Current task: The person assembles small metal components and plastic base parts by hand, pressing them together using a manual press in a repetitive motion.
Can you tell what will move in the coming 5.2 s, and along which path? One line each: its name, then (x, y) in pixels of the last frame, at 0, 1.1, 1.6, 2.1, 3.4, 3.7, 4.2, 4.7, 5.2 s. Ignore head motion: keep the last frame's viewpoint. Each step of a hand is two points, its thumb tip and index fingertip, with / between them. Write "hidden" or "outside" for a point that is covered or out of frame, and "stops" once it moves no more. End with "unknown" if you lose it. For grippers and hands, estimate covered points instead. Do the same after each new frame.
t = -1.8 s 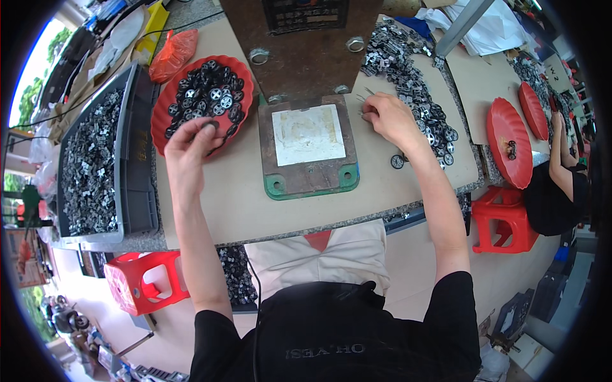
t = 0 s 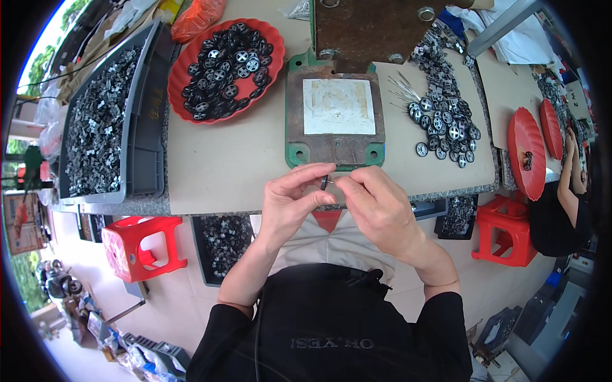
black toy wheel: (324, 181) (327, 185) hidden hidden hidden hidden hidden hidden (340, 184)
thin metal axle pin: (333, 181) hidden hidden (360, 182) (357, 183) (358, 186) (358, 187) (354, 181) (349, 182)
gray toy chassis part: hidden hidden (419, 59) (387, 156) (373, 174) (374, 177) (369, 177) (366, 172) (357, 175)
left hand: (332, 199)/(330, 168) (322, 184)/(326, 172) (327, 184)/(330, 175) (344, 186)/(347, 179) (343, 190)/(345, 183) (341, 192)/(342, 184) (343, 193)/(346, 185) (338, 186)/(341, 178) (347, 194)/(346, 168)
right hand: (352, 197)/(345, 182) (418, 64)/(418, 54) (420, 65)/(420, 50) (391, 163)/(387, 138) (367, 187)/(378, 163) (368, 187)/(378, 166) (374, 183)/(372, 157) (364, 185)/(370, 158) (359, 185)/(363, 160)

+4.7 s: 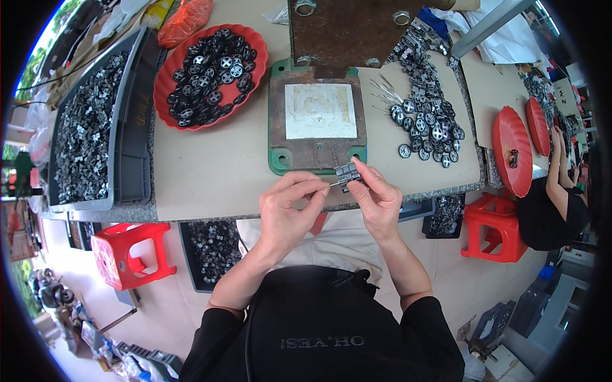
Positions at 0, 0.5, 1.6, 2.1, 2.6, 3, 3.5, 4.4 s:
black toy wheel: hidden (322, 188) (309, 189) (318, 194) (319, 197) (314, 196) (320, 199) hidden
gray toy chassis part: (348, 175) (339, 179) (322, 189) (331, 188) (332, 190) (331, 188) (333, 189) (315, 101)
black toy wheel: hidden hidden (397, 114) (362, 179) (354, 190) (345, 184) (351, 181) (325, 95)
left hand: (320, 190)/(323, 182) (329, 197)/(328, 172) (318, 194)/(318, 174) (334, 195)/(333, 179) (336, 199)/(333, 182) (331, 193)/(329, 176) (331, 209)/(331, 175) (326, 108)/(313, 95)
right hand: (346, 188)/(351, 161) (341, 188)/(344, 164) (398, 124)/(403, 106) (366, 192)/(356, 166) (355, 204)/(346, 179) (344, 198)/(343, 177) (349, 196)/(345, 173) (372, 147)/(378, 116)

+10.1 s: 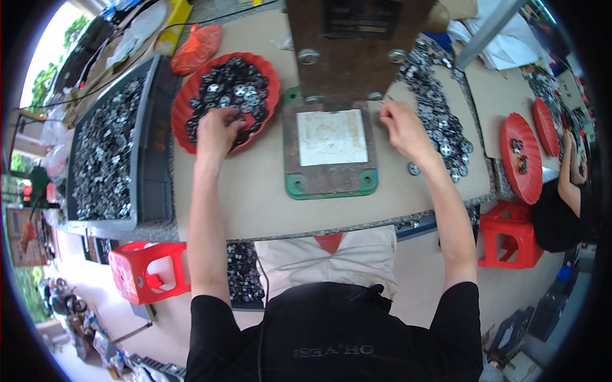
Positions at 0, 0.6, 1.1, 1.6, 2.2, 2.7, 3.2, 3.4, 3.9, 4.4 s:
black toy wheel: hidden (266, 149) (337, 207) (337, 204) (339, 207) (335, 200) (332, 200) (325, 201) (326, 206) (329, 211)
thin metal axle pin: hidden (375, 170) (349, 203) (350, 203) (353, 206) (350, 193) (348, 194) (342, 195) (344, 198) (350, 205)
gray toy chassis part: hidden hidden hidden hidden hidden hidden (422, 97) (419, 106) (378, 179) (373, 202)
left hand: (241, 122)/(233, 110) (262, 153)/(267, 134) (324, 209)/(340, 188) (334, 215)/(335, 190) (337, 217)/(338, 194) (331, 208)/(332, 186) (328, 203)/(333, 185) (327, 206)/(330, 188) (332, 209)/(331, 195) (338, 215)/(338, 199)
right hand: (387, 119)/(386, 117) (385, 166)/(382, 156) (355, 204)/(355, 198) (352, 207)/(355, 202) (353, 208)/(357, 202) (380, 174)/(380, 156) (422, 103)/(429, 101) (415, 115)/(416, 107) (385, 179)/(379, 161) (381, 198)/(366, 184)

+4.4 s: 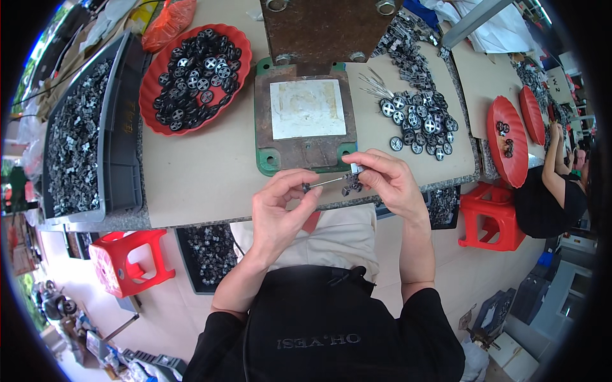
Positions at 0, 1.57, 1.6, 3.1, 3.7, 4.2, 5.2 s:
gray toy chassis part: (354, 179) (353, 185) (353, 185) (356, 188) (354, 183) (344, 189) (325, 183)
left hand: (316, 192)/(315, 175) (316, 195)/(321, 185) (316, 195)/(320, 185) (320, 198)/(317, 171) (319, 191)/(323, 182) (324, 193)/(327, 183) (320, 191)/(320, 171)
right hand: (362, 174)/(346, 159) (365, 181)/(345, 166) (364, 182)/(343, 167) (353, 187)/(347, 180) (354, 186)/(351, 172) (344, 194)/(339, 178) (339, 195)/(338, 172)

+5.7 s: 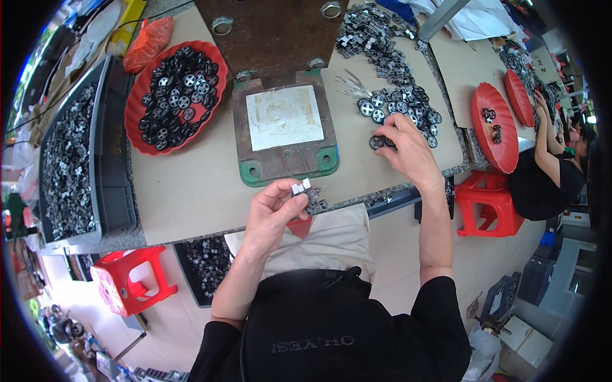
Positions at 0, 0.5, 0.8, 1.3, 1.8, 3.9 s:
gray toy chassis part: (308, 195) (310, 194) (313, 198) (314, 201) (315, 196) (314, 103)
black toy wheel: (377, 142) (324, 185) (330, 194) (334, 191) (330, 186) (313, 92)
left hand: (300, 197)/(301, 185) (300, 198)/(303, 186) (304, 200)/(305, 188) (307, 203)/(307, 191) (308, 205)/(309, 189) (315, 111)/(306, 101)
right hand: (385, 151)/(380, 132) (332, 195)/(324, 175) (333, 204)/(323, 177) (335, 206)/(326, 181) (326, 195)/(326, 184) unknown

